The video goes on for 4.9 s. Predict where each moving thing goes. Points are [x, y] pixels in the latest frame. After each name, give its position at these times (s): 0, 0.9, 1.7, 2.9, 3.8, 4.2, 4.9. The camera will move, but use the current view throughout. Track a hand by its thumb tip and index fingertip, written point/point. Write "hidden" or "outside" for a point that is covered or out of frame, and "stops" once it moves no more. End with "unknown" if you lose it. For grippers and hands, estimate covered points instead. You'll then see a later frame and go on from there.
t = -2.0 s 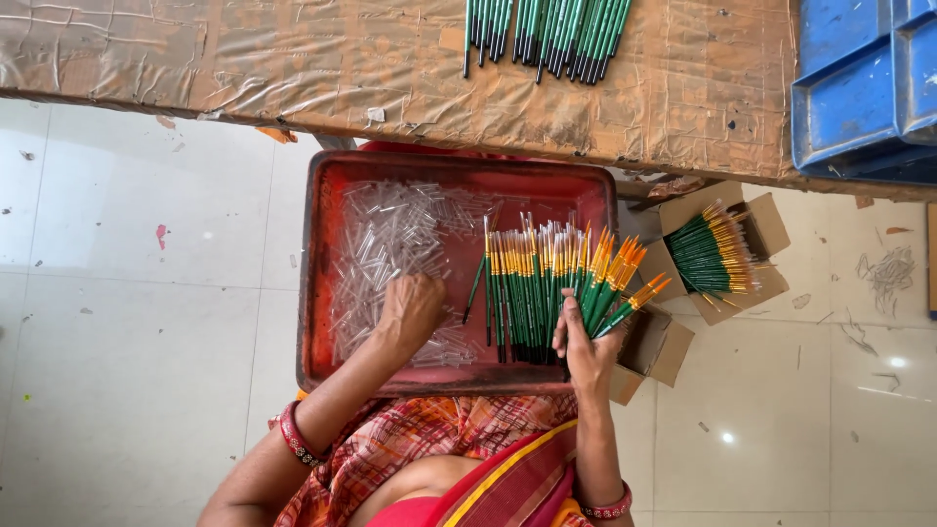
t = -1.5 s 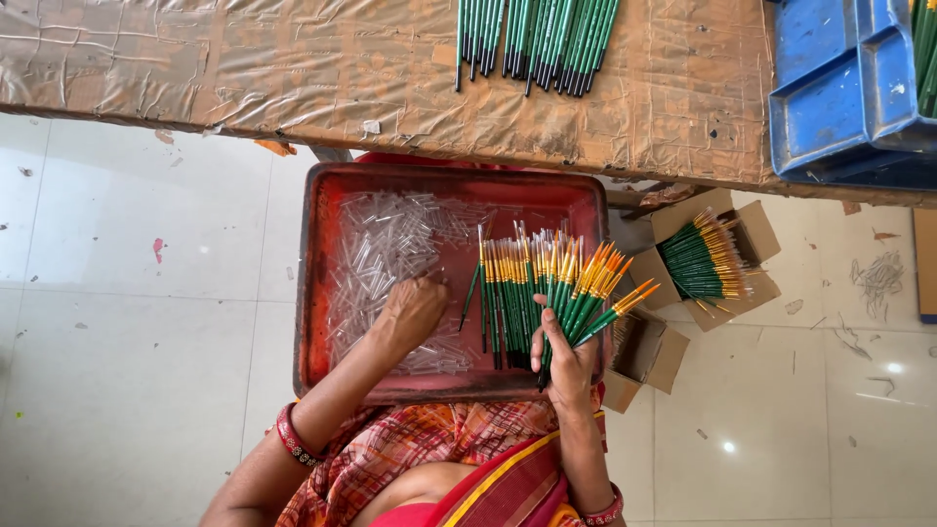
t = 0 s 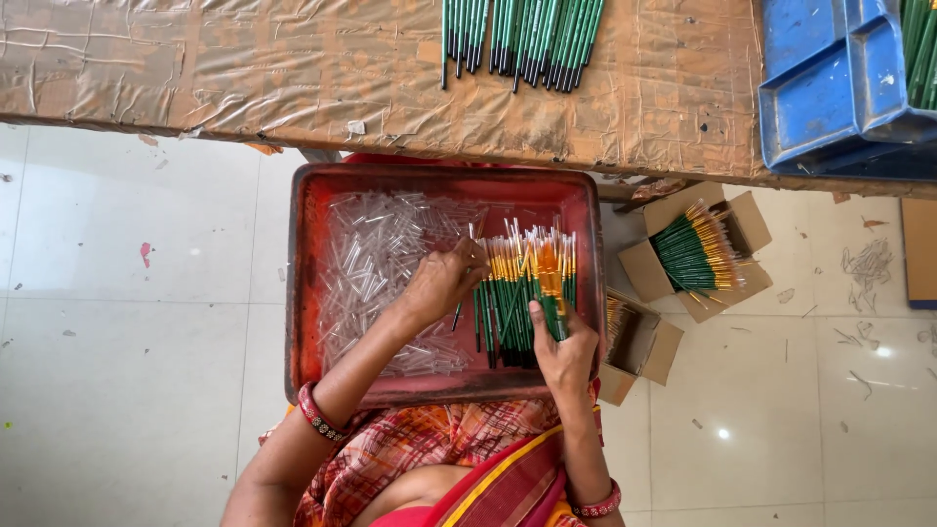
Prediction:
small bunch of green paintbrushes: [553, 305] [518, 314] [561, 329] [557, 326] [557, 312] [566, 314] [566, 331]
left hand: [482, 265]/[478, 252] [491, 257]/[488, 250] [493, 247]/[507, 247] [497, 256]/[503, 261] [404, 278]/[408, 281] [432, 271]/[437, 271] [487, 233]/[502, 234]
right hand: [534, 307]/[536, 311] [512, 322]/[518, 319] [525, 335]/[526, 328] [519, 332]/[519, 321] [533, 309]/[536, 292] [535, 312]/[524, 305] [524, 333]/[523, 323]

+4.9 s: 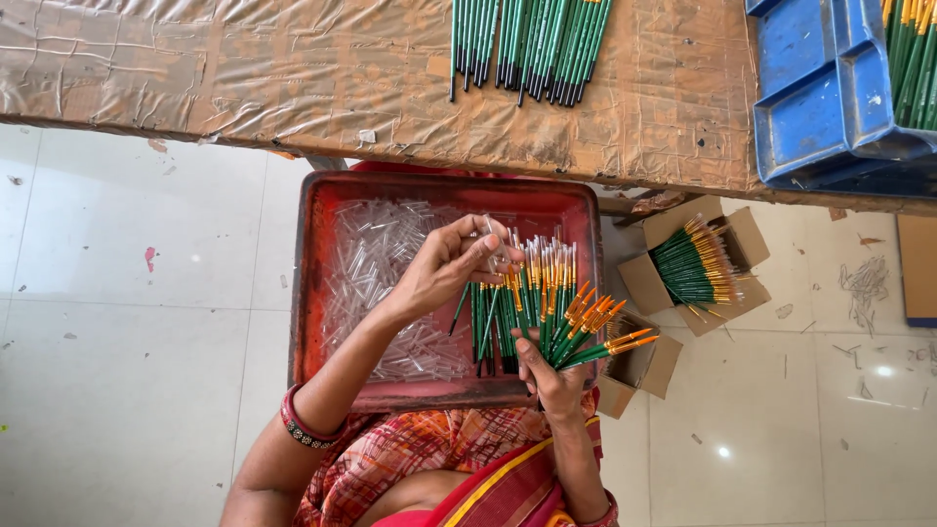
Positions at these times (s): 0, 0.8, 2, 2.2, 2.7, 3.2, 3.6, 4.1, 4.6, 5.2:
small bunch of green paintbrushes: [567, 340] [570, 331] [567, 339] [567, 339] [536, 317] [540, 302] [576, 320] [569, 329] [559, 335] [561, 341]
handful of clear plastic brush caps: [495, 246] [507, 257] [510, 263] hidden hidden hidden hidden hidden hidden hidden
left hand: [492, 241]/[507, 243] [504, 259]/[518, 256] [506, 250]/[523, 246] [516, 269]/[528, 269] [445, 261]/[440, 254] [430, 279]/[424, 273] [424, 269]/[424, 273] [494, 266]/[494, 265] [463, 261]/[469, 250] [500, 259]/[513, 260]
right hand: [526, 341]/[525, 331] [535, 334]/[532, 326] [533, 340]/[529, 333] [534, 338]/[527, 330] [515, 322]/[528, 314] [523, 306]/[528, 307] [550, 312]/[533, 306] [537, 327]/[524, 323] [524, 332]/[514, 324] [526, 344]/[525, 337]

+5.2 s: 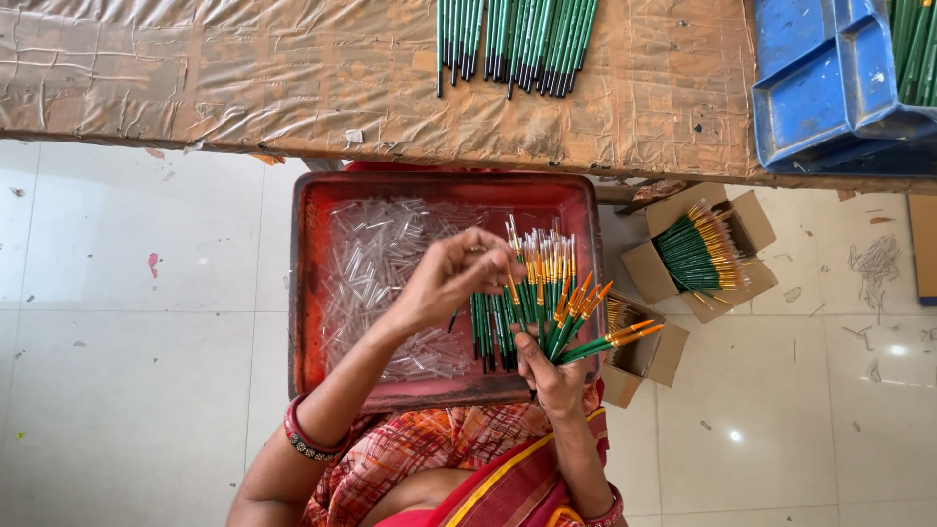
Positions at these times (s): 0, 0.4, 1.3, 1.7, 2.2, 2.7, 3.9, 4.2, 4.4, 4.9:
small bunch of green paintbrushes: [561, 332] [573, 315] [555, 314] [553, 313] [552, 331] [573, 307] [543, 310] [574, 304] [543, 309] [551, 308]
left hand: [494, 251]/[508, 252] [495, 283]/[487, 269] [464, 253]/[464, 250] [476, 270]/[471, 262] [501, 271]/[509, 277] [451, 261]/[459, 256] [472, 299]/[459, 299] [455, 355]/[429, 343] [442, 351]/[440, 349] [427, 292]/[439, 290]
right hand: [525, 337]/[524, 329] [551, 306]/[550, 295] [536, 315]/[539, 305] [531, 321]/[521, 307] [520, 338]/[513, 333] [554, 307]/[553, 288] [535, 315]/[533, 315] [567, 310]/[550, 303] [537, 319]/[519, 313] [540, 314]/[522, 308]

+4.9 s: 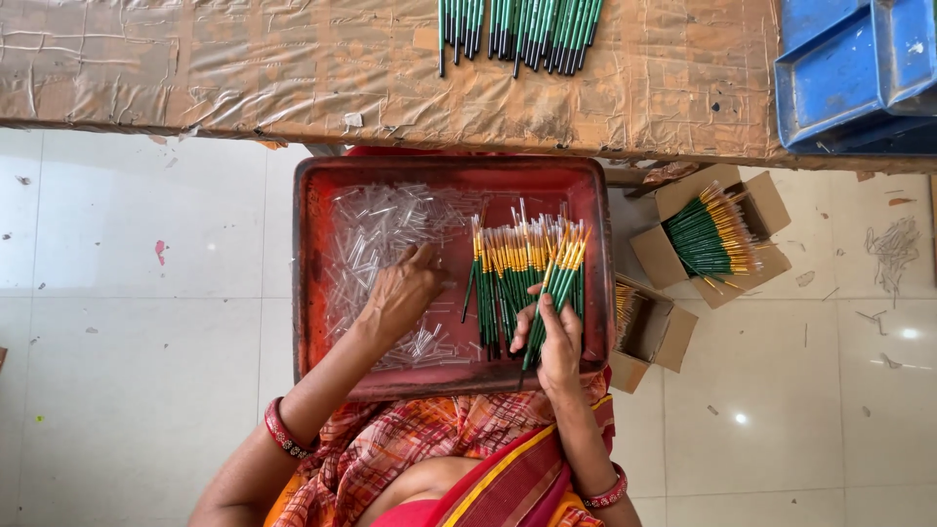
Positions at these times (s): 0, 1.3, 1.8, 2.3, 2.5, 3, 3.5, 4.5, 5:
small bunch of green paintbrushes: [555, 293] [546, 302] [549, 314] [538, 303] [551, 295] [544, 316] [547, 299] [552, 301] [526, 301]
left hand: [429, 278]/[442, 275] [495, 253]/[493, 245] [489, 225]/[511, 222] [491, 249]/[491, 238] [485, 252]/[479, 240] [488, 230]/[506, 228] [494, 258]/[482, 245] [466, 266]/[446, 267] [466, 257]/[464, 248]
right hand: [544, 299]/[526, 293] [530, 305]/[527, 296] [528, 324]/[516, 323] [527, 303]/[525, 291] [540, 301]/[531, 290] [524, 326]/[510, 321] [534, 302]/[528, 284] [539, 302]/[540, 294] [529, 314]/[512, 304]

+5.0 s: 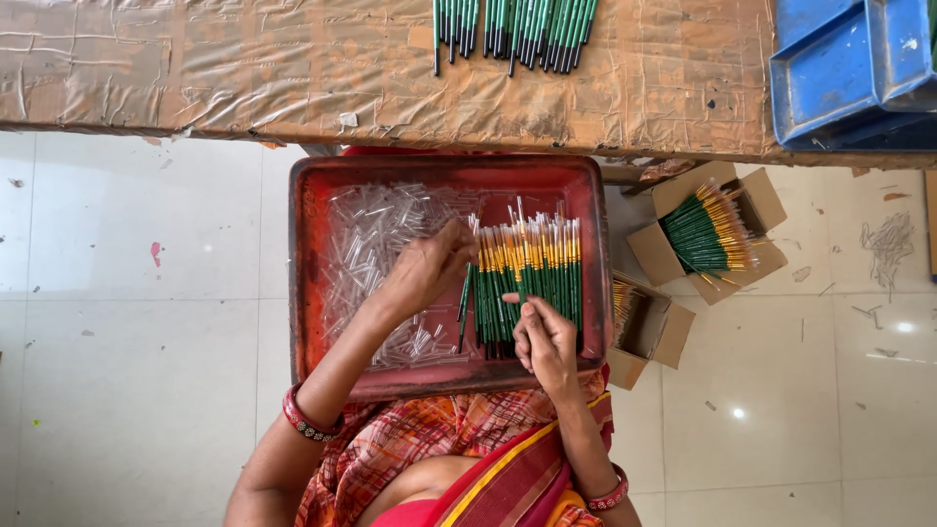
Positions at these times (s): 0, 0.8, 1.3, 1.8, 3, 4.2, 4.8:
large bundle of capped green paintbrushes: [509, 287] [509, 287] [528, 284] [522, 273] [523, 277] [497, 225] hidden
left hand: [463, 252]/[461, 242] [501, 259]/[491, 257] [497, 281]/[475, 291] [494, 280]/[481, 280] [558, 302]/[528, 215] [527, 216]/[536, 174] [634, 328]/[640, 309]
right hand: [527, 309]/[509, 299] [527, 303]/[521, 296] [507, 299]/[574, 261] [517, 306]/[551, 256] [517, 286]/[512, 256] [501, 298]/[517, 286] outside

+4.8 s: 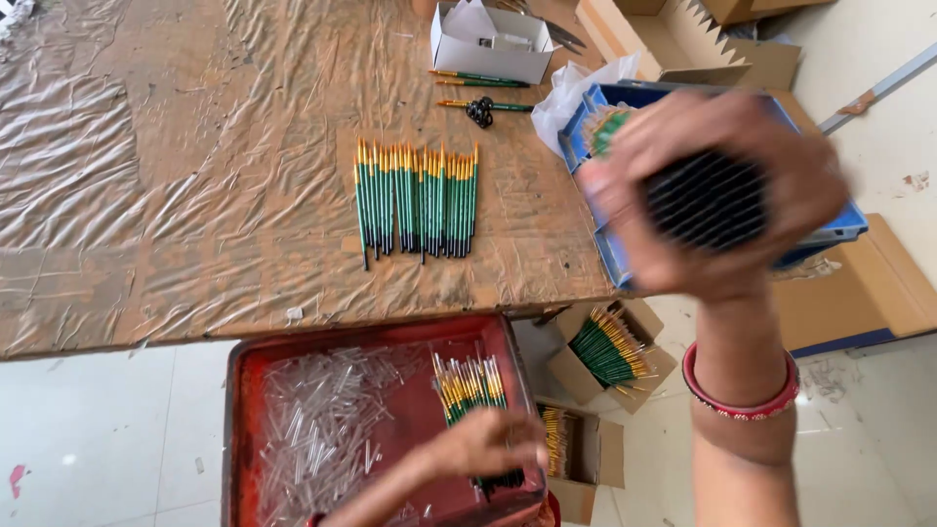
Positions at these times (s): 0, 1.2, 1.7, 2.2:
large bundle of capped green paintbrushes: [666, 176] [632, 198] [651, 194] [568, 225]
right hand: [610, 172]/[643, 175] [671, 189]/[669, 204] [645, 182]/[676, 167] [541, 215]/[563, 201]

